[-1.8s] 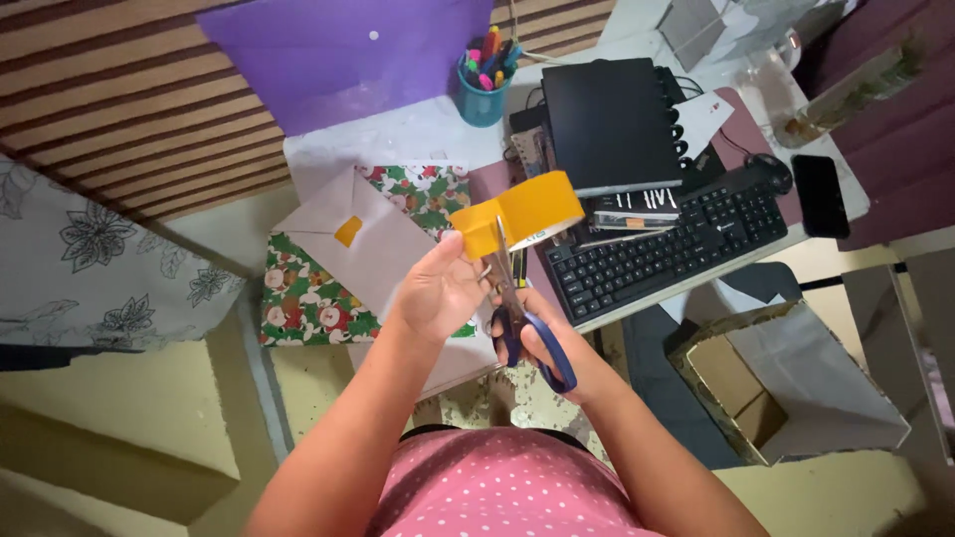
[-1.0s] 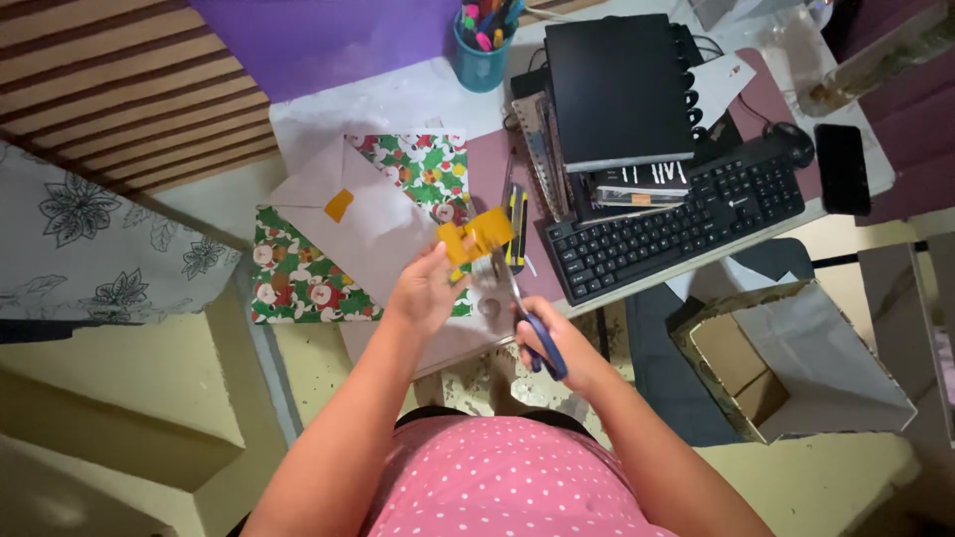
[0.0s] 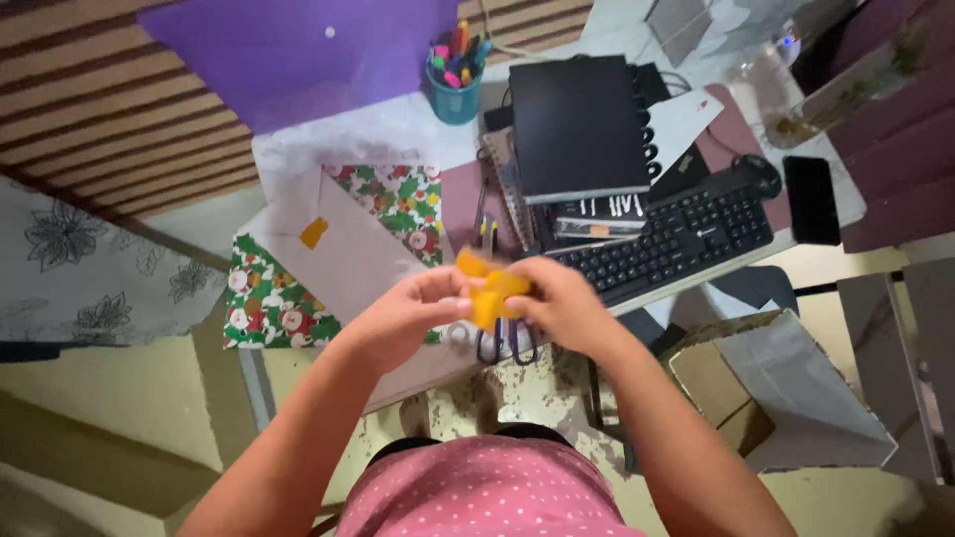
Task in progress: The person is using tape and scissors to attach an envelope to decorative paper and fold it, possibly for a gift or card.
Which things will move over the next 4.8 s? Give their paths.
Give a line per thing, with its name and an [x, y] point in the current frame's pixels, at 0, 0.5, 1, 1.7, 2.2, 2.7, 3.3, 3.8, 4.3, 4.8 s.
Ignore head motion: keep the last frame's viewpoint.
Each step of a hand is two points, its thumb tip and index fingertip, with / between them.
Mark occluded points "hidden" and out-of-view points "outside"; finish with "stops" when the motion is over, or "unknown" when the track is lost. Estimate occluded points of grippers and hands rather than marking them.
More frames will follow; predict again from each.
large yellow tape roll: [501, 282] [593, 121] [594, 144] stops
piece of yellow tape: [482, 303] [500, 211] [469, 247] [444, 308] [463, 294] [469, 294] [467, 295] [469, 272] [435, 243] [404, 285]
folded Christmas wrapping paper: [337, 257] [337, 257] [337, 257] [328, 255] [326, 249] [319, 248] [323, 245] [319, 235] [328, 238] [331, 235]
left hand: [466, 306]/[465, 305] [484, 217]/[481, 215] [455, 252]/[460, 243] [365, 347]/[384, 306] [394, 345]/[399, 304] [393, 335]/[403, 304] [386, 335]/[402, 305] [369, 307]/[403, 298] [395, 318]/[396, 308] [394, 302]/[387, 297]
right hand: [513, 305]/[507, 277] [584, 166]/[586, 149] [480, 267]/[477, 248] [445, 360]/[457, 308] [435, 339]/[470, 301] [435, 337]/[478, 300] [439, 341]/[477, 298] [432, 320]/[475, 280] [406, 294]/[443, 249] [428, 333]/[417, 281]

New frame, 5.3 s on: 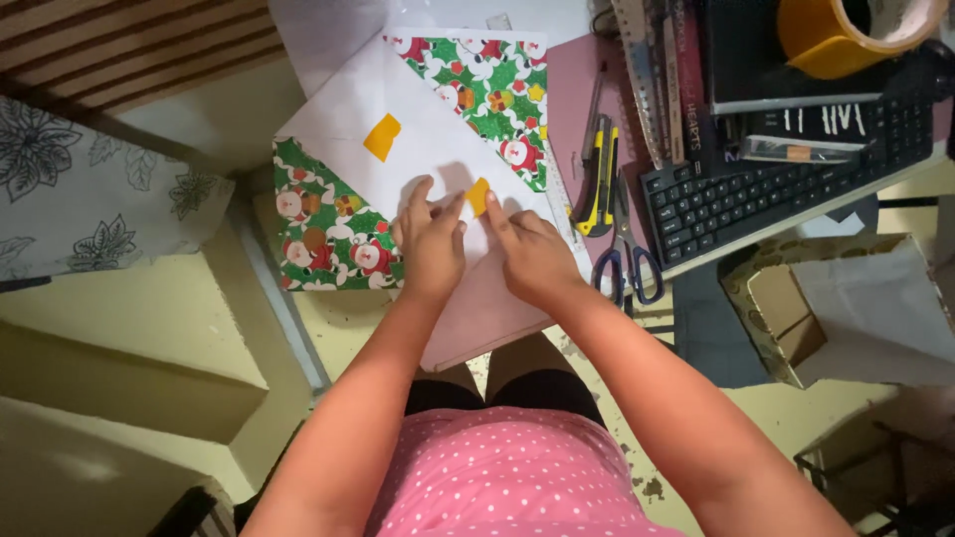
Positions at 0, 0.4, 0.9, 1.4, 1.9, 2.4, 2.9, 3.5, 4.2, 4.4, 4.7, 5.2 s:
piece of yellow tape: [477, 195] [465, 180] [458, 185] [463, 200] [454, 192] [454, 195] [448, 196] [452, 196] [469, 212] stops
folded Christmas wrapping paper: [412, 161] [407, 160] [407, 159] [412, 159] [410, 159] [412, 161] [409, 160] [410, 164] [410, 165] [416, 171] [429, 160] [446, 219]
left hand: [459, 229]/[469, 202] [460, 231]/[466, 219] [455, 235]/[466, 210] [462, 230]/[431, 206] [461, 231]/[451, 205] [461, 237]/[461, 209] [458, 234]/[459, 209] [458, 242]/[460, 195] [459, 232]/[433, 186] [416, 232]/[397, 208] [310, 253]/[313, 266] [431, 368]/[435, 353]
right hand: [516, 252]/[494, 193] [504, 241]/[484, 174] [476, 188]/[481, 184] [481, 194]/[471, 186] [471, 189]/[464, 183] [470, 197]/[468, 185] [463, 196]/[458, 181] [456, 183]/[468, 170] [486, 204]/[492, 153] [506, 208]/[509, 153] [464, 276]/[453, 228] [444, 274]/[424, 233]

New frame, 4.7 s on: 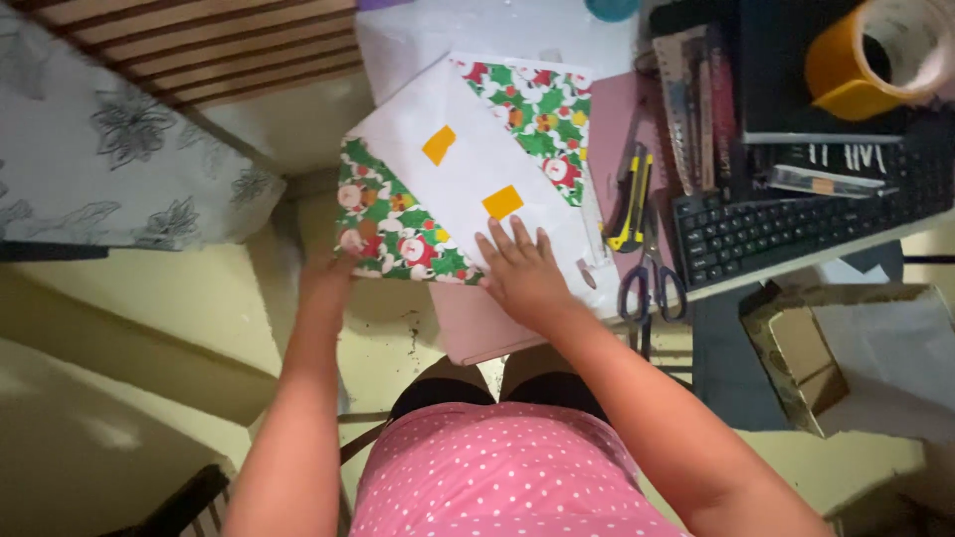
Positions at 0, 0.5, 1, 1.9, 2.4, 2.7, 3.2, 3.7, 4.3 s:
folded Christmas wrapping paper: [467, 172] [476, 225] [465, 231] [460, 240] [458, 227] [463, 224] [453, 224] [458, 231] [458, 235]
left hand: [346, 243]/[345, 257] [442, 365]/[447, 353] [371, 286]/[379, 287] [373, 286]/[382, 289] [366, 254]/[378, 255] [365, 255]/[374, 255] [321, 243]/[358, 247] [372, 198]/[376, 193] [358, 200]/[356, 201]
right hand: [486, 279]/[481, 234] [468, 275]/[455, 235] [405, 303]/[368, 265] [400, 298]/[362, 272] [429, 252]/[400, 208] [442, 258]/[425, 216] [440, 256]/[421, 216] [444, 267]/[420, 234] [446, 273]/[418, 242]

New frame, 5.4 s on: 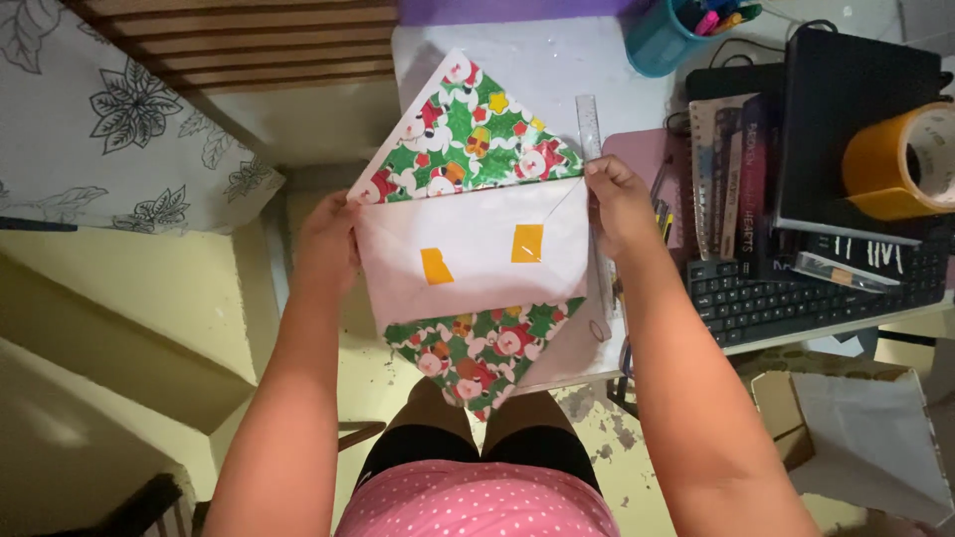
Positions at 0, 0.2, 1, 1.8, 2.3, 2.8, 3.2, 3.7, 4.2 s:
folded Christmas wrapping paper: [476, 251] [486, 248] [475, 226] [452, 222] [434, 231] [405, 287] [433, 296] [443, 305] [456, 293]
left hand: [353, 202]/[360, 193] [371, 196]/[371, 208] [354, 203]/[356, 206] [334, 239]/[351, 228] [352, 301]/[351, 295] [338, 375]/[305, 387] [490, 432]/[482, 395] [486, 420]/[483, 412] [490, 406]/[486, 405]
right hand: [587, 168]/[584, 174] [599, 169]/[596, 180] [594, 236]/[583, 247] [592, 332]/[600, 322] [586, 337]/[585, 329] [588, 232]/[594, 212] [519, 419]/[497, 385] [526, 421]/[501, 406] [522, 426]/[505, 418]

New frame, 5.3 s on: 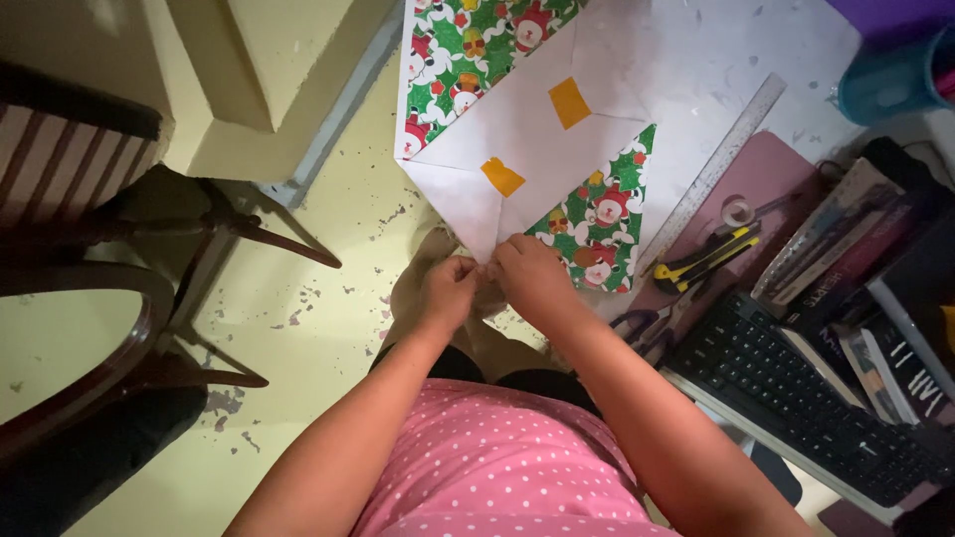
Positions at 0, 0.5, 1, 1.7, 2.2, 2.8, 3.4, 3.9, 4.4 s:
folded Christmas wrapping paper: [531, 139] [533, 139] [536, 135] [524, 130] [515, 124] [521, 122] [515, 112] [523, 118] [518, 105]
left hand: [484, 270]/[483, 274] [491, 269]/[484, 274] [491, 266]/[484, 271] [475, 255]/[472, 270] [474, 248]/[464, 260] [474, 247]/[464, 260] [453, 226]/[452, 245] [451, 228]/[451, 243] [452, 216]/[440, 231]
right hand: [495, 267]/[501, 261] [503, 265]/[510, 261] [493, 265]/[512, 258] [490, 307]/[486, 261] [551, 294]/[561, 260] [570, 288]/[613, 256] [601, 263]/[623, 244] [632, 257]/[639, 248] [615, 267]/[621, 257]

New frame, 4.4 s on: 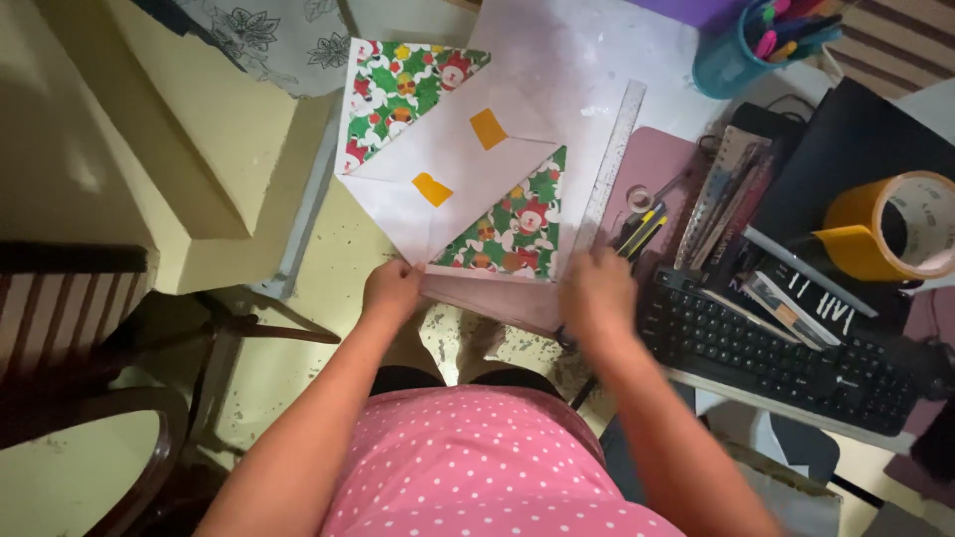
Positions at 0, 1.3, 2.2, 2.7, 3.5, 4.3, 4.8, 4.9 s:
folded Christmas wrapping paper: [457, 160] [472, 171] [473, 184] [469, 192] [477, 181] [469, 176] stops
left hand: [422, 267]/[416, 282] [440, 274]/[420, 284] [558, 174]/[573, 172] [562, 177]/[570, 175] [561, 178]/[575, 179] [554, 186]/[572, 177] [552, 193]/[567, 182] [551, 193]/[567, 181]
right hand: [573, 276]/[576, 266] [553, 295]/[559, 270] [571, 194]/[572, 202] [572, 198]/[569, 211] [564, 219]/[574, 191] [556, 211]/[562, 205] [517, 268]/[551, 225] [505, 287]/[543, 245]

